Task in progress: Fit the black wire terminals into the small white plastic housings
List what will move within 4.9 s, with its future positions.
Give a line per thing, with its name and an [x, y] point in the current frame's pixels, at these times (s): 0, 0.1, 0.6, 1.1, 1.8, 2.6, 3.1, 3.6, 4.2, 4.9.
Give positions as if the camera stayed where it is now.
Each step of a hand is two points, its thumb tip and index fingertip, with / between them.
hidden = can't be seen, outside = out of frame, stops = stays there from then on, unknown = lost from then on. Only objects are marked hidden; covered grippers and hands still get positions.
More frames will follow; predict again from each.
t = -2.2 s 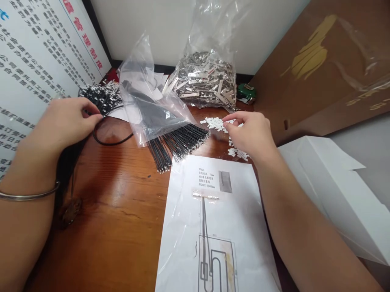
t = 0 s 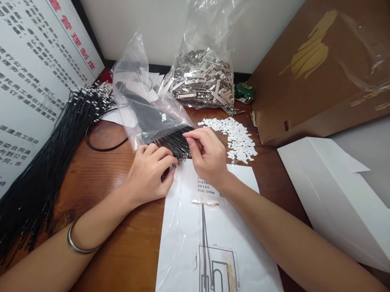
black wire with metal terminal: hidden hidden hidden hidden hidden hidden [169, 151] [176, 163] [177, 154] [197, 147]
left hand: [174, 168]/[176, 166] [172, 168]/[176, 165] [174, 167]/[176, 168] [174, 162]/[177, 164] [179, 174]/[190, 178] [187, 182]/[168, 180] [174, 159]/[159, 165] [172, 150]/[162, 139] [170, 154]/[173, 147] [178, 187]/[200, 194]
right hand: [192, 138]/[182, 138] [192, 138]/[182, 139] [191, 139]/[181, 139] [182, 150]/[176, 152] [180, 151]/[174, 152] [182, 145]/[172, 145] [177, 155]/[167, 157] [181, 169]/[171, 173] [184, 155]/[177, 156] [204, 131]/[206, 129]

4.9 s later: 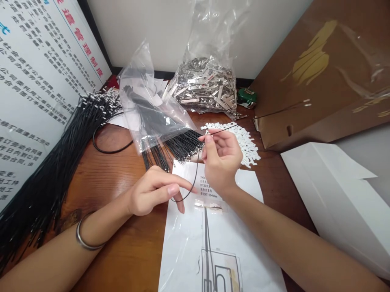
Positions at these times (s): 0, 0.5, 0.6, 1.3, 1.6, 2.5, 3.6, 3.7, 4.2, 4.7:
black wire with metal terminal: [200, 150] [181, 161] [178, 165] [170, 192] [170, 197] [166, 212] [146, 231] [144, 235] [144, 216] [146, 218]
left hand: [181, 189]/[203, 196] [166, 164]/[162, 187] [166, 159]/[166, 168] [183, 165]/[183, 166] [183, 168]/[181, 171] [182, 170]/[183, 168] [162, 162]/[163, 159] [154, 160]/[153, 158] [171, 157]/[169, 156] [173, 158]/[169, 155]
right hand: [207, 135]/[209, 133] [188, 148]/[189, 147] [181, 156]/[181, 155] [183, 153]/[185, 144] [187, 150]/[191, 138] [183, 154]/[186, 141] [191, 147]/[191, 139] [191, 146]/[191, 139] [187, 145]/[189, 138] [180, 153]/[180, 145]

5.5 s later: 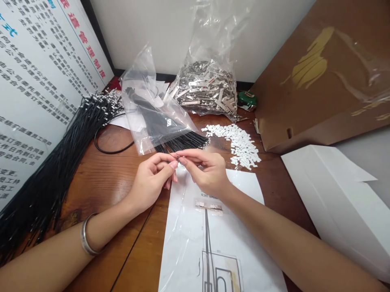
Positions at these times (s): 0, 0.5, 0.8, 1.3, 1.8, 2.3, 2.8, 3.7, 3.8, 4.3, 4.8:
black wire with metal terminal: [148, 217] [147, 218] [147, 219] [138, 223] [141, 222] [151, 221] [144, 222] [151, 225] [148, 225] stops
left hand: [179, 160]/[177, 163] [179, 161]/[176, 165] [179, 162]/[177, 166] [182, 165]/[178, 163] [181, 162]/[186, 166] [180, 158]/[176, 159] [181, 160]/[181, 165] [177, 160]/[178, 166] stops
right hand: [180, 159]/[173, 155] [179, 160]/[173, 155] [179, 161]/[173, 158] [178, 160]/[175, 158] [180, 157]/[178, 149] [180, 156]/[177, 154] [179, 158]/[177, 156] [179, 159]/[177, 159] stops

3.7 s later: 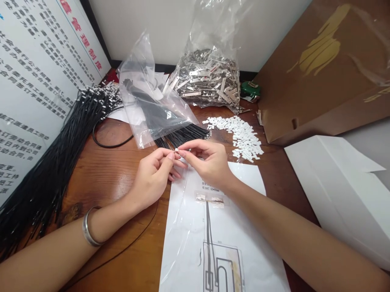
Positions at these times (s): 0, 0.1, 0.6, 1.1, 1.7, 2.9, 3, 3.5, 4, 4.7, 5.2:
black wire with metal terminal: [152, 219] [149, 218] [149, 218] [149, 218] [148, 218] [148, 219] [148, 219] [144, 220] [148, 219] [146, 220] [144, 220]

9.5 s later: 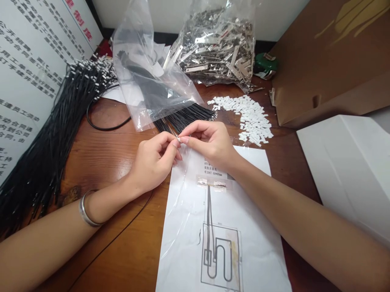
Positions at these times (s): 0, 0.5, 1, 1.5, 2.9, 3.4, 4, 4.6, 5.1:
left hand: [179, 143]/[179, 153] [180, 141]/[179, 152] [180, 141]/[180, 151] [181, 142]/[179, 153] [180, 141]/[177, 144] stops

